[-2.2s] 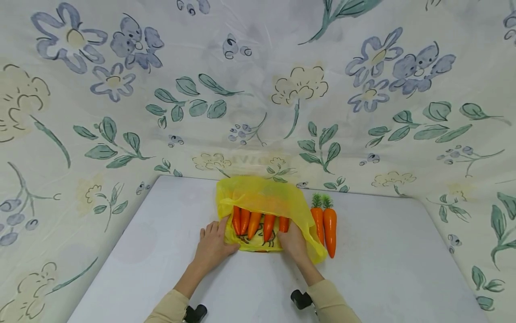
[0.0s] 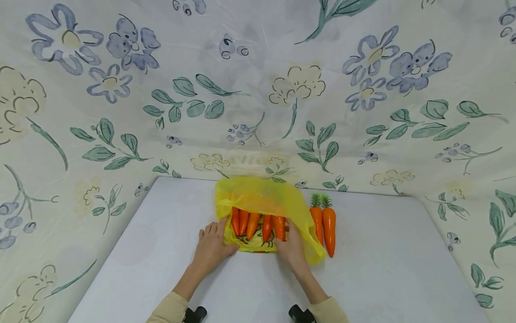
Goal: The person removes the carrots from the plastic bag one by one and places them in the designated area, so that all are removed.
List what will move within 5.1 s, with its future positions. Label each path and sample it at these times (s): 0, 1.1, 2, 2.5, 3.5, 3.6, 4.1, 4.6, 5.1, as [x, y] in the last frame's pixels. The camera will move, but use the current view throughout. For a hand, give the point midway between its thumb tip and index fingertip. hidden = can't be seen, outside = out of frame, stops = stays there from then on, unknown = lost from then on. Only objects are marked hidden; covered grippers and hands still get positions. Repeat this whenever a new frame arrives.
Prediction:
orange toy carrot with green top: [279, 225] [267, 231] [253, 241] [249, 244] [254, 233] [256, 233] [266, 226] [280, 217] [302, 210]
right hand: [268, 226] [257, 235] [246, 247] [242, 250] [248, 239] [250, 238] [259, 231] [273, 223] [294, 214]

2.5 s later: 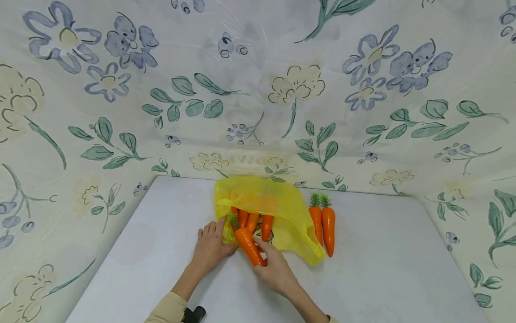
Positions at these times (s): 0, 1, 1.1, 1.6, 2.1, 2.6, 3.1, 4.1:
orange toy carrot with green top: [248, 244] [253, 233] [255, 233] [265, 226] [279, 217] [301, 210] [318, 212] [337, 220]
right hand: [241, 250] [247, 239] [249, 238] [258, 231] [272, 223] [293, 214] [309, 213] [328, 222]

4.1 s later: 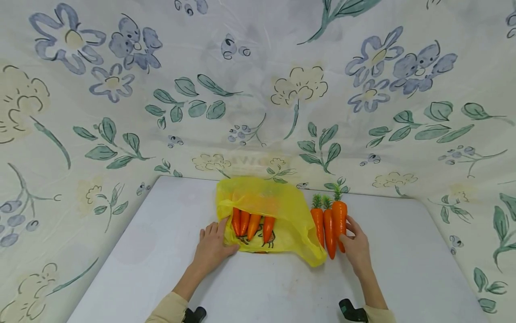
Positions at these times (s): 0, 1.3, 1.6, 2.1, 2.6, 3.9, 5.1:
orange toy carrot with green top: [339, 222] [339, 224] [338, 225] [340, 225] [348, 228] [344, 229] [344, 229]
right hand: [330, 223] [327, 230] [325, 231] [329, 230] [328, 224] [307, 215] [273, 217]

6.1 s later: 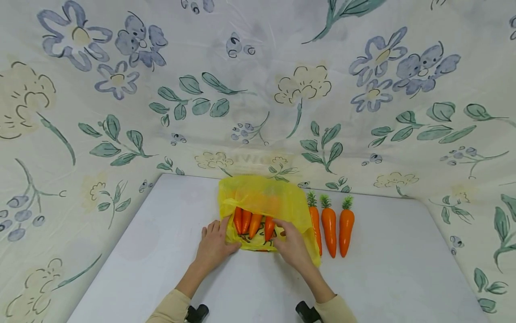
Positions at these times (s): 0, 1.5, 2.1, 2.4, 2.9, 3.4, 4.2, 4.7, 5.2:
orange toy carrot with green top: [269, 225] [271, 221] [273, 220] [273, 220] [274, 220] [274, 221] [273, 224] [267, 229] [262, 237]
right hand: [260, 227] [258, 217] [259, 218] [260, 218] [260, 219] [260, 220] [260, 227] [255, 235] [252, 244]

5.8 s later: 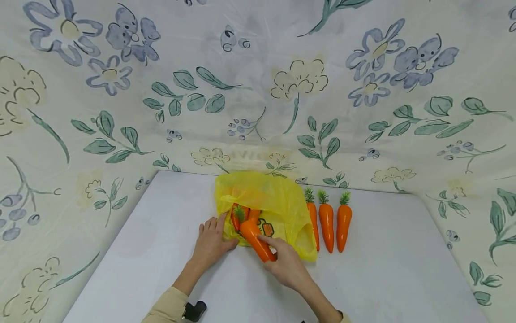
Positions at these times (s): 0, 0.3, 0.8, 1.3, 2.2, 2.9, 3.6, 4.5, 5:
orange toy carrot with green top: [256, 240] [258, 238] [268, 232] [280, 232] [329, 214] [349, 216] [358, 219] [354, 223] [351, 223]
right hand: [248, 248] [251, 247] [263, 242] [275, 240] [321, 220] [339, 224] [346, 226] [342, 230] [340, 231]

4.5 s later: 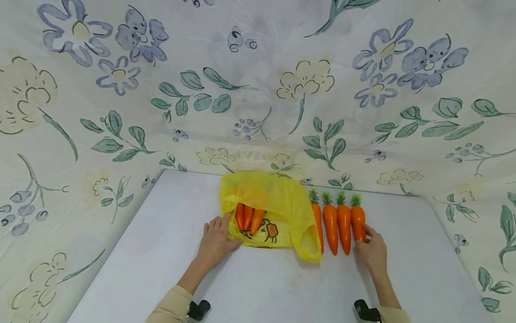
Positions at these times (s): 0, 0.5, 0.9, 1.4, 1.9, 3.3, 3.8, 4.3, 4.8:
right hand: [347, 232] [345, 232] [345, 232] [347, 229] [345, 223] [324, 213] [310, 210] [288, 212] [268, 215]

